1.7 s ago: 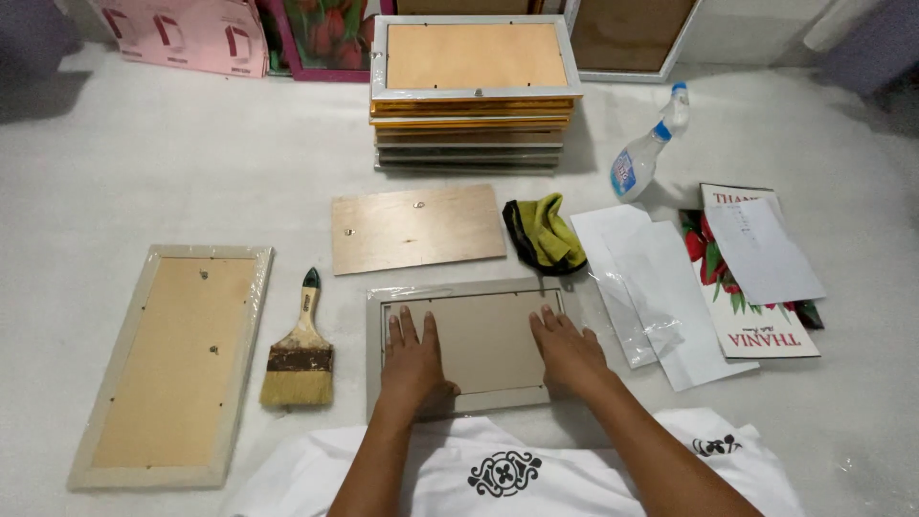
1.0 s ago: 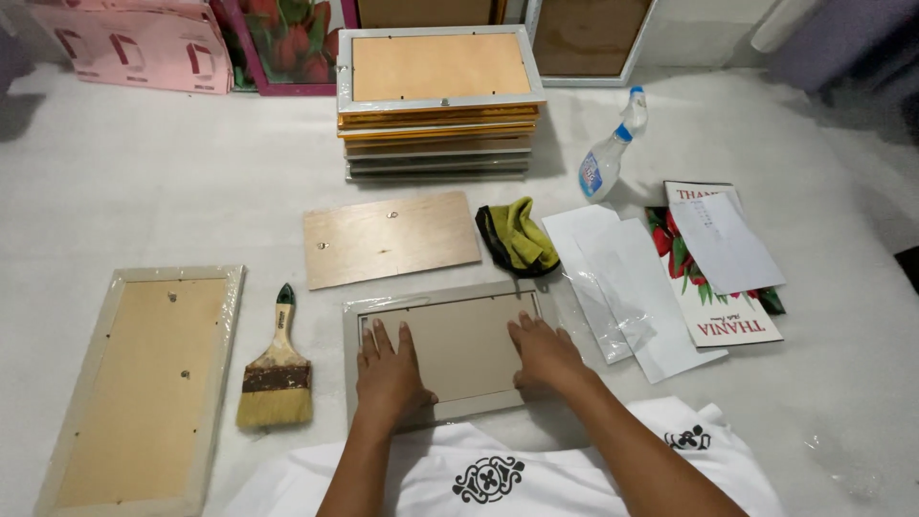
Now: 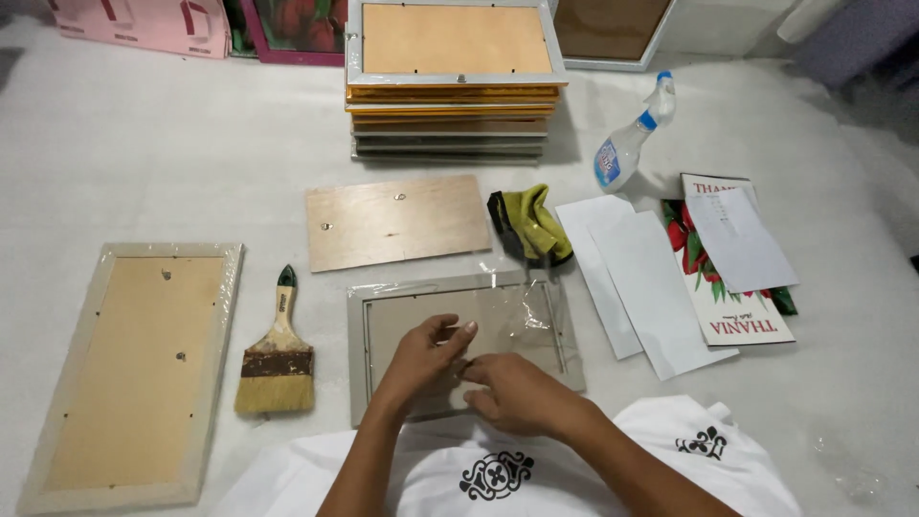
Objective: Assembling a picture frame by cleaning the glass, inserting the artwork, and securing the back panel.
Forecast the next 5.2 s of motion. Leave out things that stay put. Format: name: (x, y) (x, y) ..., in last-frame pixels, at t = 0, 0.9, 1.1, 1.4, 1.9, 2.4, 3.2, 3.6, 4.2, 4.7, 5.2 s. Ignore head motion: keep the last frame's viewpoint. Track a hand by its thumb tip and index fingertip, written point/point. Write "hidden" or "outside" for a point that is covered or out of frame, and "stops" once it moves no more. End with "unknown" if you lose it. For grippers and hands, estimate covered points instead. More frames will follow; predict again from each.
clear plastic sheet: (510, 319) (487, 325) (490, 319) (497, 332) (495, 334) (468, 337) stops
left hand: (471, 329)/(454, 322) (456, 326)/(425, 304) (468, 333)/(450, 311) (480, 352)/(491, 331) (488, 333)/(450, 295) (446, 340)/(430, 317) (413, 315)/(391, 294) (441, 347)/(413, 301) (413, 330)/(402, 331) (384, 336)/(372, 316) (467, 361)/(436, 320)
right hand: (473, 397)/(462, 383) (482, 360)/(466, 334) (475, 365)/(478, 304) (491, 342)/(482, 320) (516, 322)/(497, 309) (508, 329)/(500, 305) (498, 388)/(479, 344) (514, 370)/(508, 342) (510, 377)/(506, 352) (508, 375)/(501, 346) (493, 398)/(492, 375)

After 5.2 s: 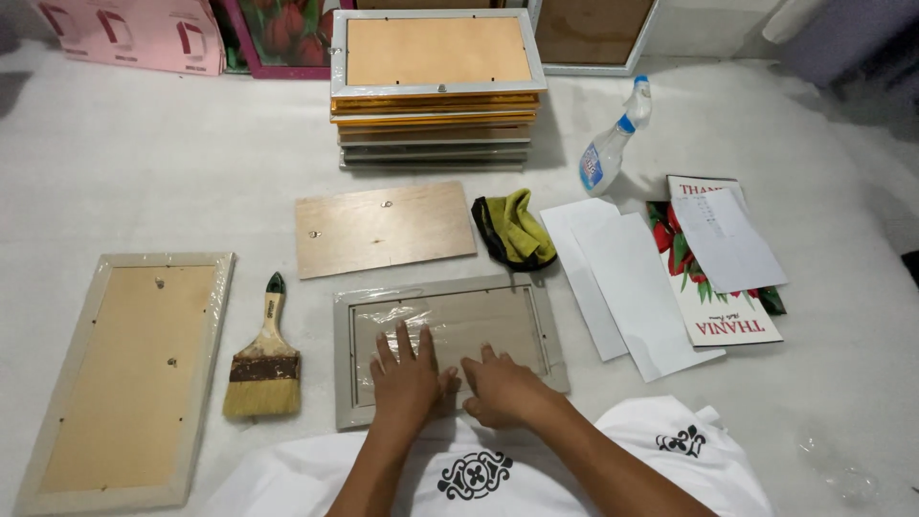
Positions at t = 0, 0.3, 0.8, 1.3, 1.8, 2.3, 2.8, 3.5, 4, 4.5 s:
plywood backing board: (385, 228) (385, 228) (385, 228) (385, 228) (385, 228) (385, 228) (385, 228) (393, 227) (281, 223) (457, 409)
left hand: (452, 369)/(421, 329) (434, 366)/(407, 332) (371, 359)/(329, 368) (369, 380)/(330, 367) (432, 382)/(404, 324) (425, 392)/(389, 329) (395, 312)/(350, 294) (352, 266)/(308, 273) (179, 275)/(175, 275) (421, 315)/(422, 313)
right hand: (473, 407)/(474, 383) (492, 393)/(490, 365) (546, 335)/(561, 317) (538, 380)/(535, 356) (496, 387)/(507, 341) (490, 386)/(491, 344) (490, 396)/(478, 346) (483, 399)/(474, 349) (489, 329)/(497, 294) (485, 324)/(475, 301)

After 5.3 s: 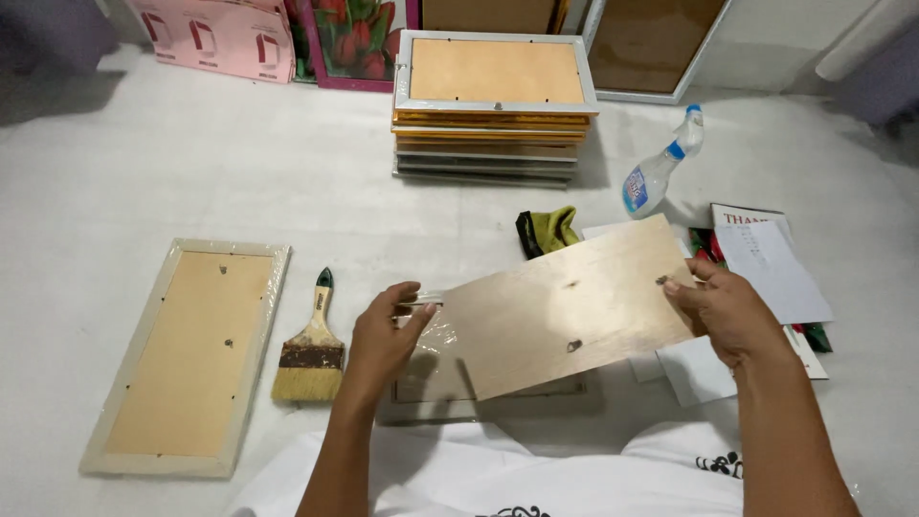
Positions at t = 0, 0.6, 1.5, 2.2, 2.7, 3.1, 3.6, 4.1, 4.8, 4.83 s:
plywood backing board: (563, 306) (585, 325) (620, 298) (617, 313) (615, 311) (612, 310) (607, 313) (566, 324) (542, 349) (540, 349)
left hand: (431, 309)/(417, 290) (472, 376)/(455, 355) (478, 348)/(458, 310) (491, 351)/(450, 308) (494, 363)/(476, 311) (499, 364)/(471, 309) (485, 338)/(467, 291) (420, 350)/(377, 302) (418, 342)/(382, 303) (420, 342)/(382, 304)
right hand: (672, 289)/(685, 267) (672, 316)/(674, 306) (731, 281)/(732, 272) (720, 295)/(714, 279) (718, 292)/(711, 282) (719, 291)/(711, 283) (712, 291)/(713, 282) (658, 312)/(653, 299) (620, 359)/(639, 343) (616, 360)/(636, 345)

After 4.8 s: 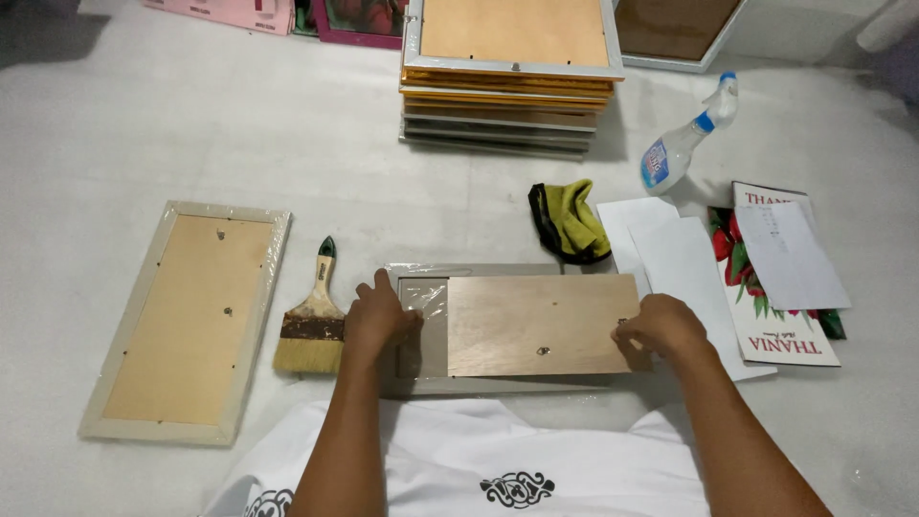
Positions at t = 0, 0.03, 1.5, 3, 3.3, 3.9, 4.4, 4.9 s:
plywood backing board: (544, 326) (542, 326) (496, 324) (489, 324) (491, 316) (493, 320) stops
left hand: (418, 316)/(380, 275) (420, 317)/(380, 276) (438, 322)/(383, 275) (408, 323)/(381, 312) (409, 334)/(397, 323) (432, 348)/(394, 318) (433, 363)/(395, 323) (432, 361)/(397, 324)
right hand: (626, 339)/(645, 323) (622, 340)/(642, 325) (554, 358)/(583, 321) (559, 361)/(569, 309) (563, 361)/(569, 323) (570, 363)/(585, 325) (582, 358)/(589, 328) (580, 352)/(590, 330)

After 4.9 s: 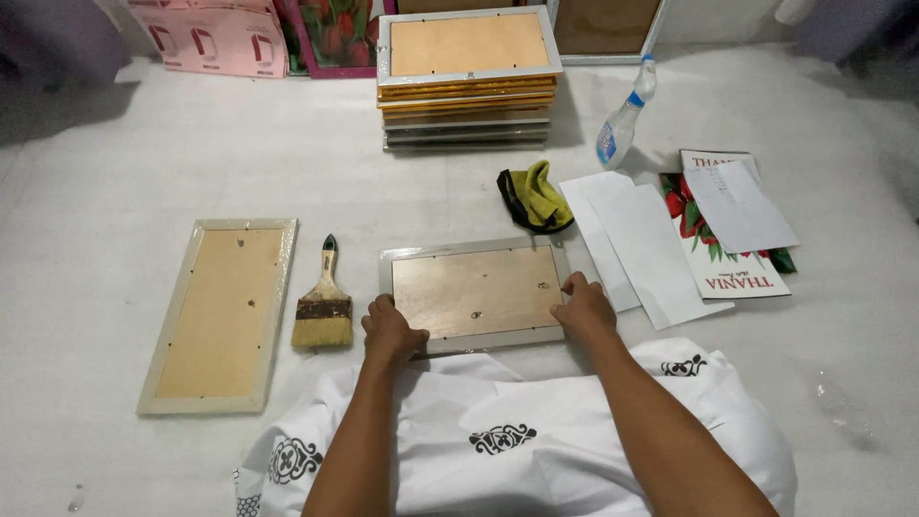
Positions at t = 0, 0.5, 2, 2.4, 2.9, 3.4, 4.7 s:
wide wooden paintbrush: (324, 300) (324, 300) (324, 300) (324, 300) (324, 300) (324, 300) (496, 299)
left hand: (426, 332)/(393, 303) (425, 333)/(396, 306) (444, 338)/(419, 267) (444, 337)/(421, 266) (443, 316)/(414, 265) (394, 271)/(365, 242) (418, 255)/(402, 247)
right hand: (557, 309)/(566, 291) (561, 315)/(564, 295) (526, 324)/(521, 275) (528, 330)/(523, 278) (521, 330)/(511, 276) (517, 292)/(510, 239) (494, 278)/(489, 274)

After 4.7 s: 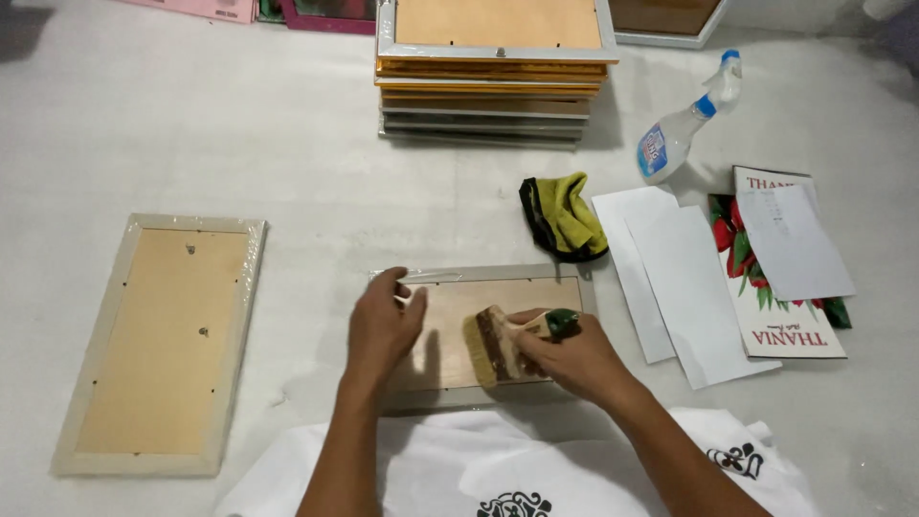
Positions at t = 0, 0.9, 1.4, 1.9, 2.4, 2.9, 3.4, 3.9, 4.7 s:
wide wooden paintbrush: (510, 342) (438, 296) (579, 318) (619, 305) (520, 328) (413, 286) (575, 318) (679, 341) (654, 358)
left hand: (423, 295)/(403, 277) (386, 278)/(374, 277) (394, 287)/(381, 281) (430, 295)/(417, 277) (402, 273)/(401, 272) (380, 266)/(375, 266) (396, 274)/(382, 274) (402, 295)/(369, 290) (399, 308)/(382, 326)
right hand: (521, 342)/(513, 328) (436, 303)/(436, 292) (582, 329)/(589, 309) (609, 299)/(620, 326) (520, 341)/(522, 314) (403, 281)/(410, 300) (580, 314)/(587, 323) (647, 305)/(660, 313) (594, 326)/(611, 320)

